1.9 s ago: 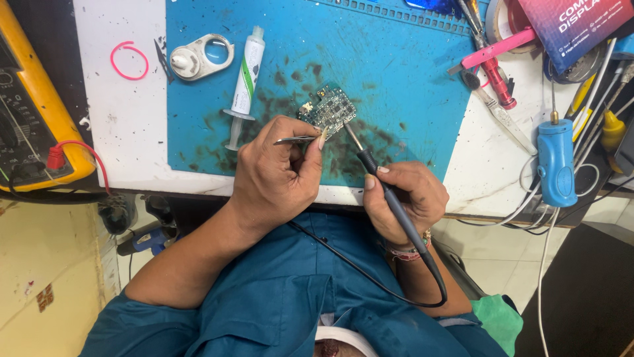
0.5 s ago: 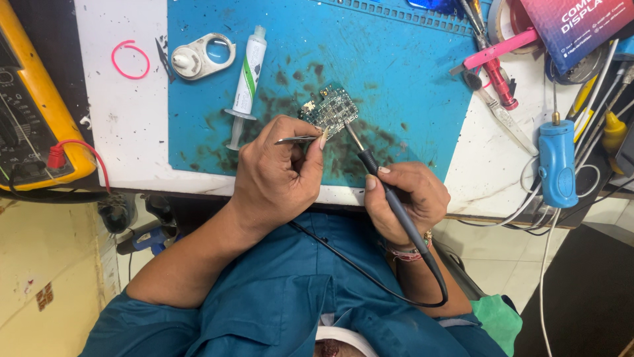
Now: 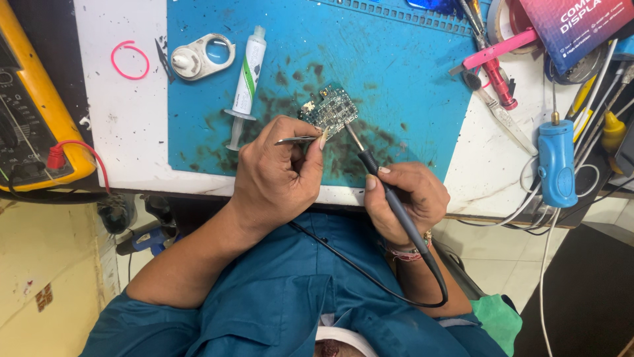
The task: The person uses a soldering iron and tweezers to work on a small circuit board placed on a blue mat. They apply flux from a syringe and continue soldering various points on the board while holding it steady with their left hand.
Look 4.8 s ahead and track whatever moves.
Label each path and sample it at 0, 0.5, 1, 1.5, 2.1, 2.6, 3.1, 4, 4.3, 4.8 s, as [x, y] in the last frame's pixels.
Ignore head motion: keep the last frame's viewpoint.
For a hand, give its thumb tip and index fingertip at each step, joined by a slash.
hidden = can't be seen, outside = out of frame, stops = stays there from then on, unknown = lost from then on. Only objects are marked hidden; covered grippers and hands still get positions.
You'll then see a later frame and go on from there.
right hand: [372, 174]/[385, 171] [374, 175]/[385, 171] [372, 176]/[383, 172] [374, 175]/[387, 172] [374, 177]/[385, 174] [372, 177]/[384, 174] [373, 178]/[384, 174] [373, 179]/[384, 175] [386, 179]/[396, 170] [368, 179]/[379, 175]

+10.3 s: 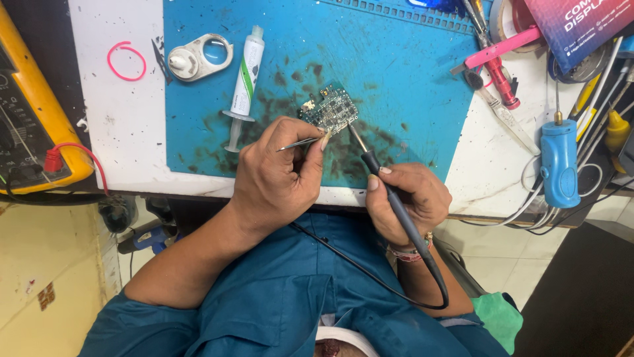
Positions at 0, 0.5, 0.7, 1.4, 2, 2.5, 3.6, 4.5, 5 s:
grey-handled soldering iron: [394, 199] [399, 198] [400, 201] [406, 202] [391, 217] [357, 130] [406, 196] stops
metal tweezers: [302, 142] [301, 141] [301, 141] [276, 138] [235, 118] [230, 116] [308, 135] stops
small green circuit board: [330, 109] [329, 108] [330, 110] [324, 129] [310, 132] [310, 118] [333, 121] stops
flux syringe with white and green label: [245, 87] [245, 87] [245, 87] [245, 87] [213, 69] [215, 63] stops
left hand: [321, 141]/[314, 133] [320, 141]/[314, 132] [320, 140]/[313, 134] [304, 140]/[293, 135] [257, 115]/[242, 106] [255, 111]/[243, 102] [330, 133]/[322, 128] stops
right hand: [378, 174]/[388, 170] [380, 172]/[391, 169] [382, 173]/[393, 168] [390, 167]/[398, 162] [361, 169]/[364, 158] [325, 136]/[335, 98] [386, 173]/[396, 167] [384, 174]/[395, 168] [390, 173]/[399, 169]

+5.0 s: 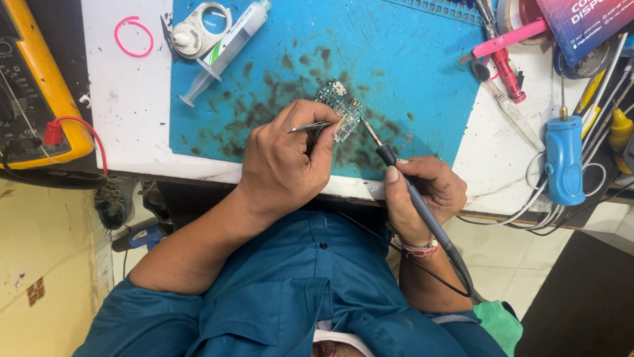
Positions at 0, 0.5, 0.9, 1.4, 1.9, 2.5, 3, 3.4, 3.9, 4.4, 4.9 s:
grey-handled soldering iron: [413, 194] [411, 197] [408, 195] [407, 195] [409, 200] [411, 201] [407, 181] [405, 180] [405, 184] [403, 195] [401, 195]
metal tweezers: [314, 125] [313, 125] [312, 125] [312, 125] [311, 127] [311, 128] [290, 119] [298, 131] stops
left hand: [335, 125]/[328, 117] [334, 125]/[328, 118] [334, 125]/[327, 118] [333, 124]/[327, 119] [333, 129]/[326, 120] [332, 128]/[326, 119] [320, 115]/[311, 104] [325, 127]/[317, 122] stops
right hand: [395, 168]/[404, 165] [391, 171]/[400, 166] [388, 170]/[397, 166] [389, 170]/[399, 166] [391, 176]/[399, 173] [392, 175]/[401, 172] [386, 162]/[399, 141] [386, 161]/[401, 148] [384, 153]/[397, 148] [376, 164]/[389, 167] [373, 164]/[388, 166]

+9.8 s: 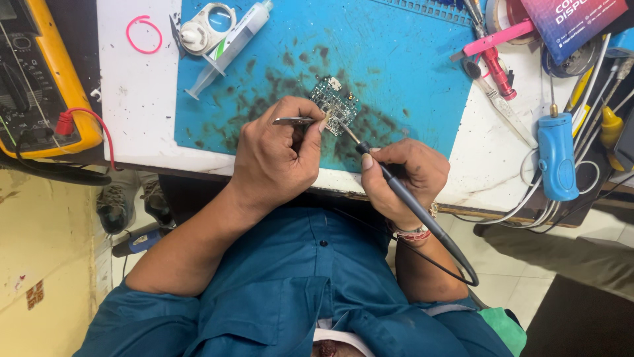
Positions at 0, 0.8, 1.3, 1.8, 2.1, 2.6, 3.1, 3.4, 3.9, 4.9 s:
grey-handled soldering iron: [396, 185] [397, 184] [397, 184] [399, 181] [398, 185] [373, 143] [357, 138] [344, 133] [385, 175] [418, 203]
metal tweezers: [299, 120] [298, 119] [297, 119] [297, 119] [298, 119] [270, 115] [263, 115] [241, 112] [277, 118] [274, 121]
small green circuit board: [334, 104] [332, 103] [332, 101] [331, 102] [332, 102] [332, 103] [322, 108] [317, 110] [328, 120] [330, 120]
left hand: [320, 122]/[314, 115] [318, 120]/[313, 114] [318, 120]/[312, 114] [319, 120]/[312, 114] [319, 120]/[313, 115] [304, 114]/[290, 98] [294, 112]/[279, 100] [282, 110]/[262, 94] [309, 116]/[304, 108] [308, 121]/[301, 110]
right hand: [369, 154]/[380, 157] [371, 151]/[382, 155] [373, 151]/[384, 154] [373, 151]/[384, 155] [377, 152]/[386, 155] [336, 137]/[368, 98] [307, 135]/[356, 81] [308, 135]/[342, 81] [364, 152]/[375, 119] [383, 169]/[388, 161]

